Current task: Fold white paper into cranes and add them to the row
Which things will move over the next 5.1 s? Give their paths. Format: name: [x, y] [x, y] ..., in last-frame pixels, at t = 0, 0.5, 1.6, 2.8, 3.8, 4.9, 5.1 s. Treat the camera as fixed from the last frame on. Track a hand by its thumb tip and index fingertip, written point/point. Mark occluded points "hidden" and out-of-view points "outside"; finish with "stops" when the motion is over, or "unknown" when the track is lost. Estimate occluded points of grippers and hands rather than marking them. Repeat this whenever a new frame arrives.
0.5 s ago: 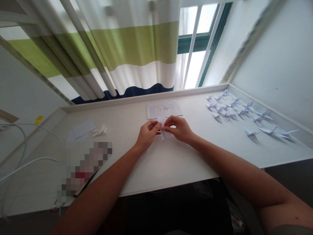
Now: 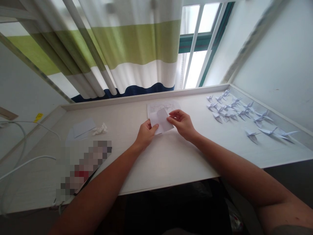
white origami paper square: [161, 121] [161, 121] [165, 132] [163, 132] [163, 133] [163, 136] [162, 139]
left hand: [161, 124]/[160, 121] [160, 121]/[159, 123] [162, 130]/[159, 124] [163, 125]/[160, 126] [164, 124]/[160, 127] [165, 123]/[163, 125] [165, 124]/[163, 126]
right hand: [166, 118]/[170, 116] [165, 122]/[165, 123] [164, 128]/[163, 127] [164, 124]/[167, 127] [165, 122]/[164, 126] [161, 125]/[164, 131] [158, 127]/[163, 134]

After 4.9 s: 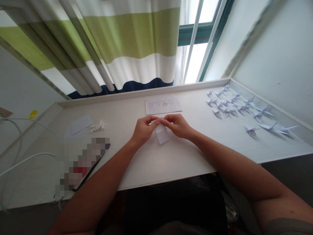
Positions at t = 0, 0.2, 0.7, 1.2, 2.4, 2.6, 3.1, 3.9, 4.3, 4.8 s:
white origami paper square: [161, 133] [160, 135] [161, 136] [154, 130] [157, 115] [154, 117] [159, 124] [161, 120] [162, 123] [159, 119]
left hand: [163, 119]/[161, 121] [163, 120]/[161, 122] [163, 119]/[159, 123] [155, 112]/[152, 117] [160, 117]/[158, 123] [155, 113]/[155, 120] [161, 119]/[160, 125] [161, 117]/[157, 124] [166, 122]/[158, 129] [156, 114]/[149, 120]
right hand: [158, 121]/[162, 127] [156, 123]/[161, 130] [156, 122]/[161, 130] [154, 128]/[162, 134] [159, 120]/[164, 128] [158, 123]/[165, 130] [161, 120]/[169, 129] [155, 126]/[159, 126] [154, 132]/[157, 124] [164, 116]/[163, 123]

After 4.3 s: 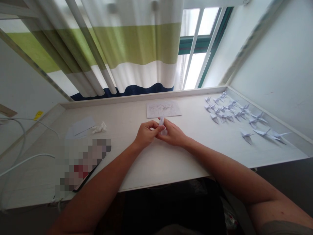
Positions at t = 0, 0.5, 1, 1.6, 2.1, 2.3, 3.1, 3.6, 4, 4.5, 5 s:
white origami paper square: [162, 126] [160, 122] [162, 129] [160, 121] [161, 124] [161, 128] [162, 127] [165, 134] [164, 135] [166, 131] [168, 132]
left hand: [167, 126]/[158, 132] [157, 118]/[150, 123] [160, 126]/[155, 126] [159, 122]/[157, 121] [156, 122]/[155, 120] [151, 117]/[155, 122] [159, 121]/[156, 123] [161, 125]/[160, 124] [163, 125]/[157, 121] [167, 134]/[164, 133] [168, 136]/[164, 136]
right hand: [154, 135]/[157, 127] [165, 120]/[163, 126] [165, 124]/[163, 124] [163, 123]/[162, 121] [167, 121]/[164, 118] [168, 120]/[164, 123] [165, 123]/[165, 122] [164, 128]/[165, 127] [162, 129]/[163, 129] [165, 120]/[165, 125] [165, 119]/[165, 123]

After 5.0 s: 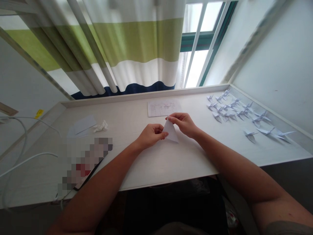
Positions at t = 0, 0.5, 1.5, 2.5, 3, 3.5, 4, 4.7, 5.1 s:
white origami paper square: [170, 131] [171, 131] [171, 127] [172, 128] [172, 129] [169, 131] [168, 137] [160, 129] [160, 128]
left hand: [170, 135]/[165, 135] [170, 134]/[165, 135] [169, 129]/[167, 134] [170, 132]/[168, 135] [170, 132]/[163, 136] [171, 127]/[168, 129] [166, 122]/[164, 121] [155, 111]/[153, 116] [165, 119]/[162, 123]
right hand: [167, 118]/[167, 121] [167, 117]/[168, 122] [172, 112]/[171, 118] [172, 112]/[170, 116] [172, 113]/[170, 115] [168, 116]/[167, 119] [162, 124]/[161, 128] stops

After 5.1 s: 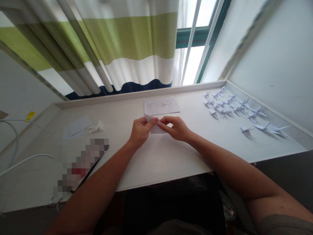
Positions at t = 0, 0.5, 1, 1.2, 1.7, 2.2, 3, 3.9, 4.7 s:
white origami paper square: [156, 127] [160, 123] [159, 119] [160, 117] [158, 119] [159, 119] [157, 118] [160, 126] [158, 120]
left hand: [160, 118]/[158, 122] [162, 125]/[159, 123] [158, 126]/[159, 127] [157, 125]/[158, 127] [159, 125]/[159, 126] [158, 124]/[160, 125] [151, 117]/[150, 121] [161, 121]/[157, 123] [157, 117]/[154, 121]
right hand: [157, 124]/[159, 128] [161, 125]/[159, 125] [164, 124]/[161, 122] [165, 121]/[162, 120] [161, 123]/[158, 123] [159, 124]/[157, 124] [164, 117]/[166, 121] [165, 114]/[166, 120] [163, 117]/[161, 119]

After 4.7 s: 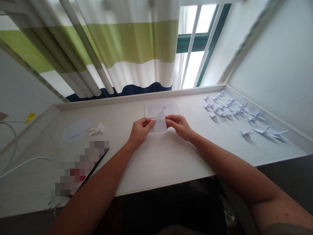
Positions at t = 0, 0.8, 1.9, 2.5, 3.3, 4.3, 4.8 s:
white origami paper square: [159, 123] [161, 122] [158, 119] [160, 121] [161, 122] [159, 131] [156, 137]
left hand: [158, 120]/[155, 124] [172, 134]/[155, 110] [158, 118]/[159, 121] [158, 122]/[157, 120] [157, 124]/[157, 120] [161, 123]/[157, 125] [160, 121]/[155, 127]
right hand: [164, 120]/[162, 122] [163, 119]/[166, 124] [165, 119]/[166, 123] [163, 122]/[165, 124] [166, 119]/[165, 119] [160, 129]/[161, 130] [158, 133]/[162, 139]

